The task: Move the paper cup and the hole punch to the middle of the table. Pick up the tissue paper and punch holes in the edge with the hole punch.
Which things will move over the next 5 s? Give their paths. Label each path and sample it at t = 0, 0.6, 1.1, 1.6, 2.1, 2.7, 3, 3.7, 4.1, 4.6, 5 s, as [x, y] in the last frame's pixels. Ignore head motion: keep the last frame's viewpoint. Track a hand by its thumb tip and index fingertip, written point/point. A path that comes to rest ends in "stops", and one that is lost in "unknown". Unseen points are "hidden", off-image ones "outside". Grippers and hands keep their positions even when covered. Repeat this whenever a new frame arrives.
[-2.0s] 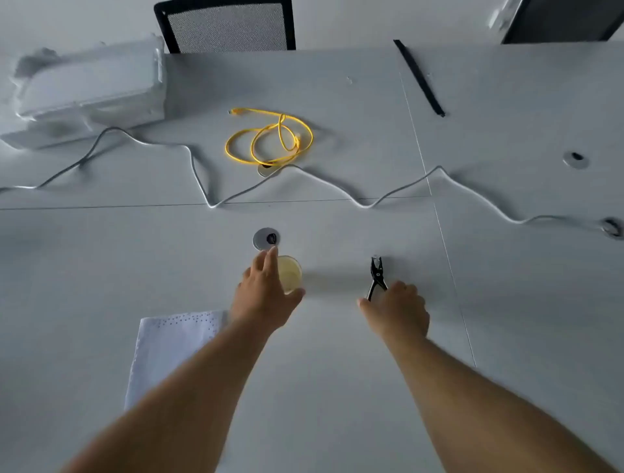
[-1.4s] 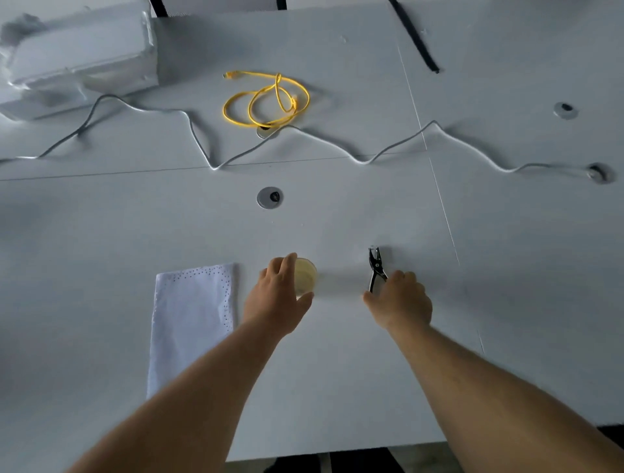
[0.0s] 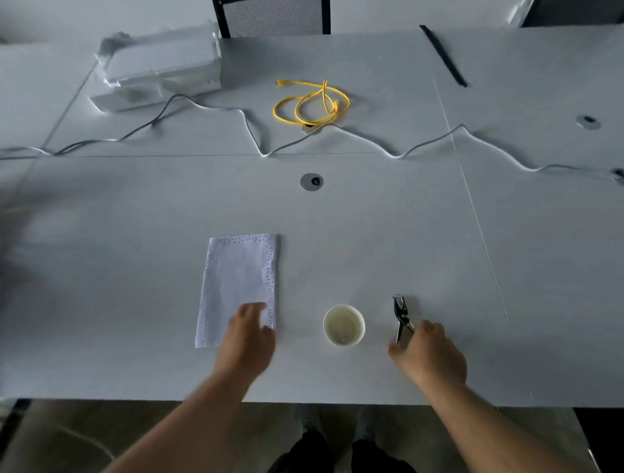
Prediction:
metal hole punch: [404, 321] [387, 266] [399, 248] [501, 442] [445, 443] [421, 426] [410, 410] [373, 358] [371, 349] [386, 352] [371, 350]
white perforated tissue paper: [238, 287] [244, 283] [284, 230] [364, 340] [330, 325] [338, 326] [333, 326] [318, 293] [318, 286] stops
left hand: [262, 328]/[262, 301] [241, 302]/[217, 299] [279, 298]/[267, 287] outside/[310, 432] [320, 429]/[330, 417] [325, 427]/[336, 415] [327, 420]/[336, 414] [301, 362]/[311, 361] [298, 354]/[310, 351] [298, 359]/[308, 348] [298, 354]/[309, 349]
right hand: [392, 339]/[421, 332] [382, 278]/[392, 284] [356, 260]/[367, 260] [418, 420]/[421, 425] [425, 450]/[424, 455] [411, 431]/[433, 449] [403, 415]/[429, 432] [368, 364]/[384, 374] [363, 354]/[382, 366] [371, 348]/[385, 358] [361, 351]/[376, 361]

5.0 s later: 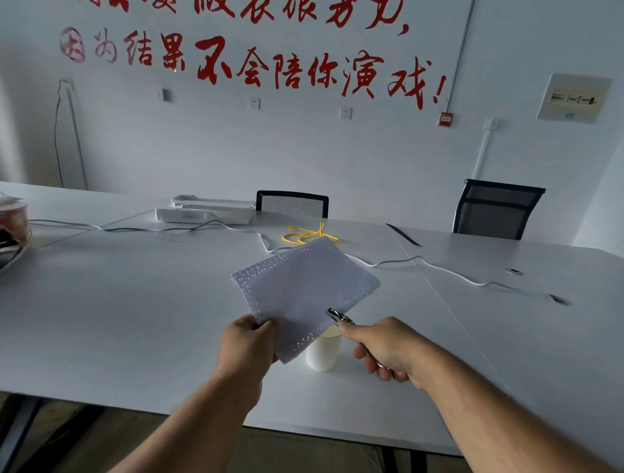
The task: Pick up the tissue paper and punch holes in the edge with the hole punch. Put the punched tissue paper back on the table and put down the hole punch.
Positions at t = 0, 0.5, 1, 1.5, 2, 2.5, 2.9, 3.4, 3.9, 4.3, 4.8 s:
white paper cup: [324, 349] [324, 349] [324, 349] [324, 349] [324, 349] [324, 349] [324, 349] [323, 342] [313, 314] [304, 317] [304, 317]
metal hole punch: [351, 328] [346, 325] [369, 334] [350, 336] [343, 331] [352, 341] [361, 327] [346, 328] [341, 322] [356, 314] [405, 343]
white perforated tissue paper: [304, 295] [305, 296] [303, 293] [305, 295] [306, 296] [306, 294] [297, 290] [262, 275] [235, 295] [206, 305] [206, 316]
left hand: [275, 332]/[287, 324] [275, 333]/[288, 324] [274, 337]/[286, 329] [276, 332]/[289, 325] [277, 335]/[289, 327] [279, 335]/[291, 328] [272, 330]/[283, 321] [238, 322]/[244, 316] [221, 346]/[230, 322] [207, 339]/[205, 319] [221, 342]/[220, 337]
right hand: [341, 322]/[357, 355] [339, 324]/[358, 357] [358, 312]/[368, 355] [339, 318]/[355, 357] [342, 322]/[357, 357] [345, 320]/[355, 359] [362, 323]/[366, 352] [341, 328]/[355, 330] [338, 319]/[361, 339] [358, 313]/[381, 337] [405, 348]/[426, 373]

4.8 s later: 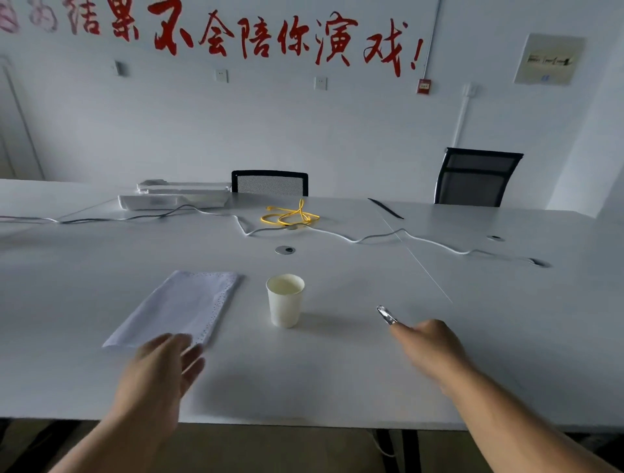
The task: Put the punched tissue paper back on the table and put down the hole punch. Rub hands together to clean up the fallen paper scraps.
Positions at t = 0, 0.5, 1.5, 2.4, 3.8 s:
metal hole punch: [392, 320] [408, 328] [417, 335] stops
left hand: [192, 337]/[191, 331] [264, 356]/[265, 349] [253, 399]/[286, 428] [228, 382]/[267, 431] [305, 232]/[311, 247]
right hand: [392, 324]/[415, 349] [407, 333]/[427, 345] [234, 436]/[246, 383] [305, 358]/[299, 353] [322, 306]/[327, 335]

